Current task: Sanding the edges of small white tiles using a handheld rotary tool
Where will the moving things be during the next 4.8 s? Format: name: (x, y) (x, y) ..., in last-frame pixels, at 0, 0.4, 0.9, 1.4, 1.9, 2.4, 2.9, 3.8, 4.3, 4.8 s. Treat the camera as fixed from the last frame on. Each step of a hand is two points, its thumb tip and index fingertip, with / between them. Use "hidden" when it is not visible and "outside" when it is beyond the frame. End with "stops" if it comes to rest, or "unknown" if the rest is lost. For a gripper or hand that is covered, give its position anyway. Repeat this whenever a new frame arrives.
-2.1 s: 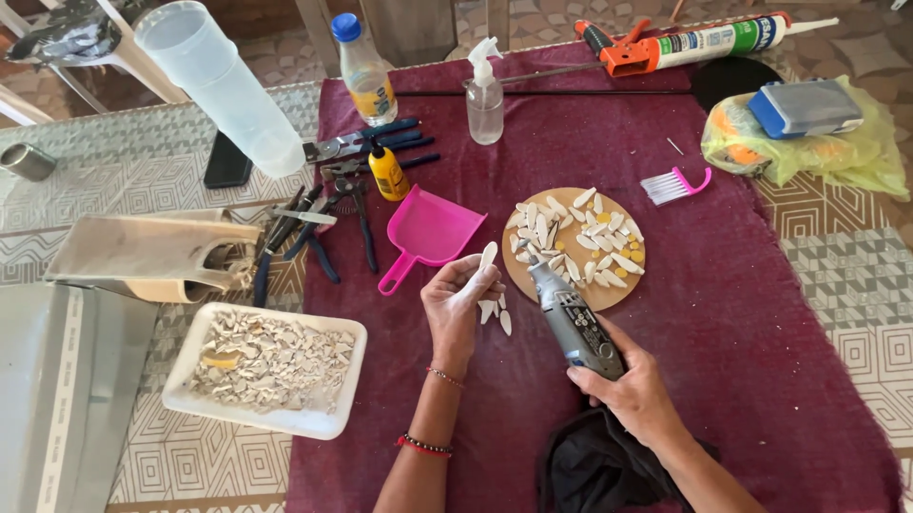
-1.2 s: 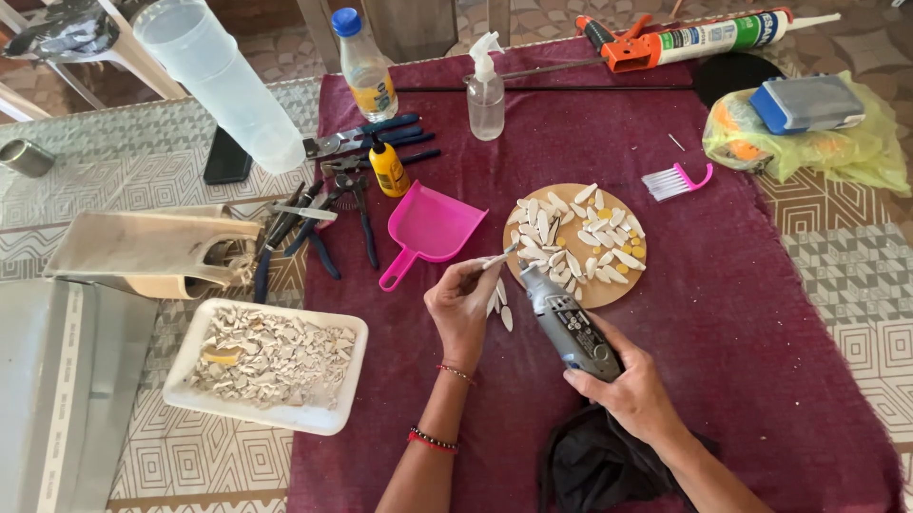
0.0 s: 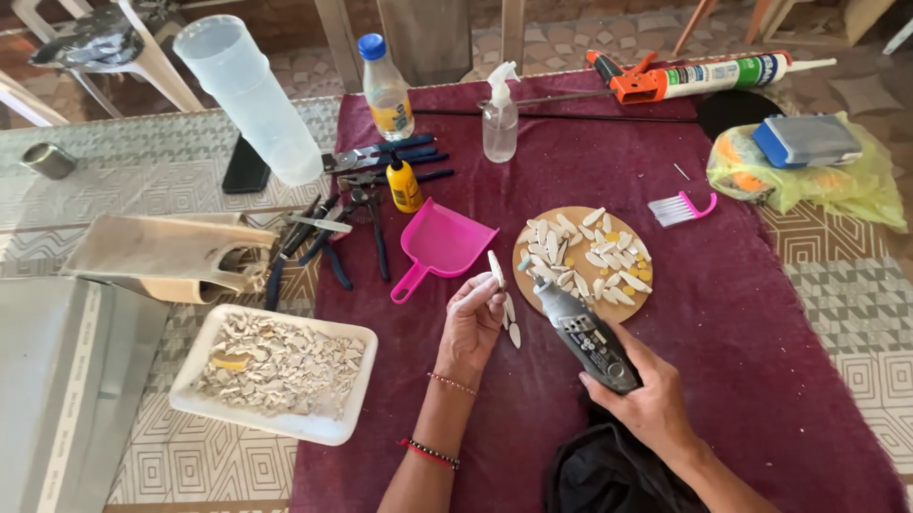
small white petal-shaped tile: (495, 268) (500, 270) (499, 269) (501, 270) (503, 272) stops

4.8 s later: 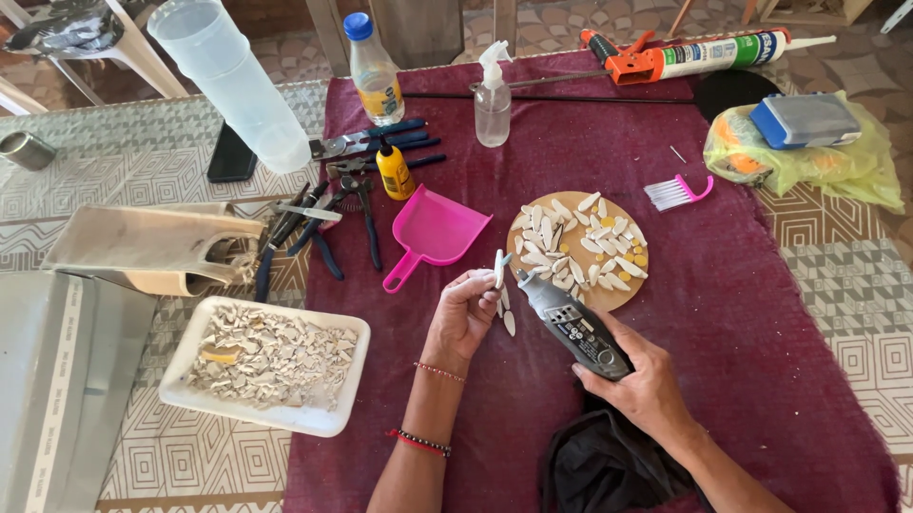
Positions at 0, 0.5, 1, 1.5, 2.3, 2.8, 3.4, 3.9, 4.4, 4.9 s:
left hand: (493, 281)/(488, 280) (491, 279)/(488, 277) (490, 279)/(486, 276) (494, 286)/(493, 281) (501, 272)/(488, 243) (495, 269)/(491, 265) (505, 271)/(496, 276) stops

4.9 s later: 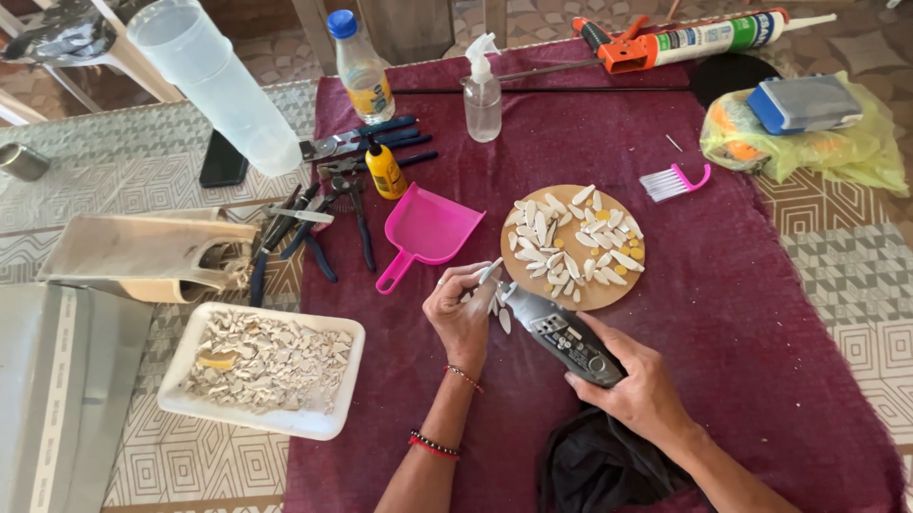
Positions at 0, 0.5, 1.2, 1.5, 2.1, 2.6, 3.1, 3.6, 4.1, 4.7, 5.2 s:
gray handheld rotary tool: (562, 336) (566, 333) (562, 336) (564, 336) (561, 337) (562, 336) (568, 332) (578, 319) (574, 323) (572, 327) (566, 333)

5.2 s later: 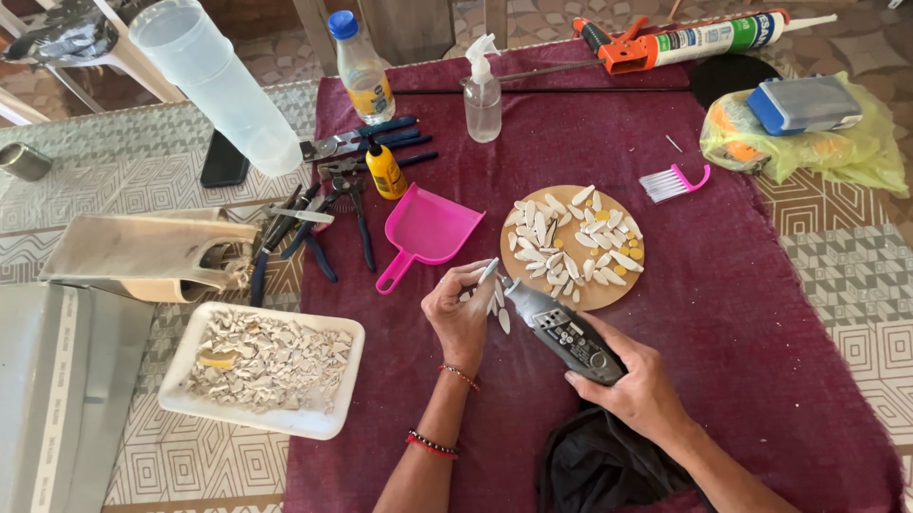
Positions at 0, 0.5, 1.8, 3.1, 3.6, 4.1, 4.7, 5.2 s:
gray handheld rotary tool: (565, 333) (580, 322) (571, 326) stops
left hand: (494, 269)/(490, 277) (497, 273)/(487, 284) (488, 269)/(488, 256) (495, 275)/(492, 264) (499, 275)/(497, 267) (497, 273)/(496, 264) (494, 272)/(492, 260) (490, 271)/(489, 259)

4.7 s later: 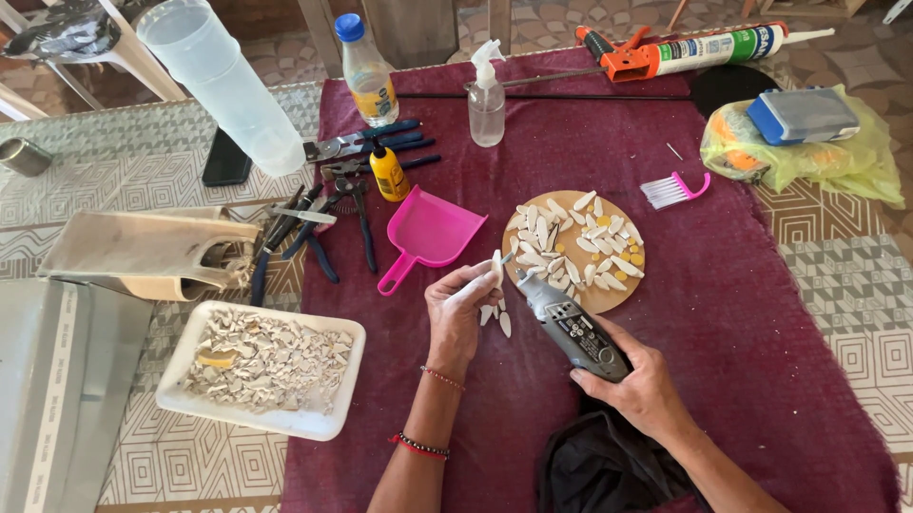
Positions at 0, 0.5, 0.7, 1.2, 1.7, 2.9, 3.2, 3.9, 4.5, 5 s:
small white petal-shaped tile: (496, 266) (495, 265) (493, 265) (481, 256) (474, 252) (484, 260) (485, 263) (496, 268) stops
left hand: (496, 276)/(493, 263) (492, 274)/(491, 262) (491, 274)/(490, 260) (479, 267)/(467, 247) (478, 265)/(471, 249) (476, 260)/(476, 259) (490, 270)/(476, 262) (502, 274)/(494, 273) stops

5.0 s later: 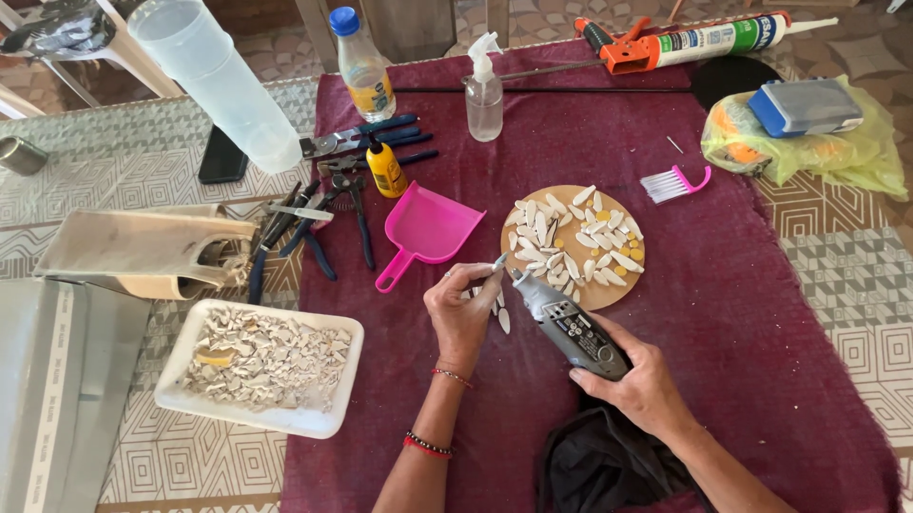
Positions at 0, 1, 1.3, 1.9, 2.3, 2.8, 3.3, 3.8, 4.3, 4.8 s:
gray handheld rotary tool: (571, 328) (579, 315) (583, 311) (642, 277) (639, 275) (631, 280) (630, 287) (609, 293) stops
small white petal-shaped tile: (498, 264) (492, 254) (484, 252) (468, 282) (458, 301) (458, 301) hidden hidden hidden hidden
small white petal-shaped tile: hidden hidden hidden hidden hidden hidden (541, 229) (524, 240) (518, 254) (522, 253)
left hand: (499, 270)/(496, 274) (501, 270)/(479, 255) (484, 261)/(479, 254) (496, 265)/(498, 260) (538, 232)/(540, 232) (547, 242)/(537, 237) (528, 243)/(532, 240) (514, 259)/(525, 249) (515, 268)/(509, 242) (507, 252)/(506, 240)
right hand: (574, 375)/(580, 317) (581, 365)/(586, 317) (584, 362)/(587, 316) (626, 325)/(632, 299) (625, 325)/(636, 289) (614, 331)/(640, 290) (617, 331)/(626, 301) (602, 339)/(613, 298) (595, 344)/(606, 300) (601, 344)/(608, 305)

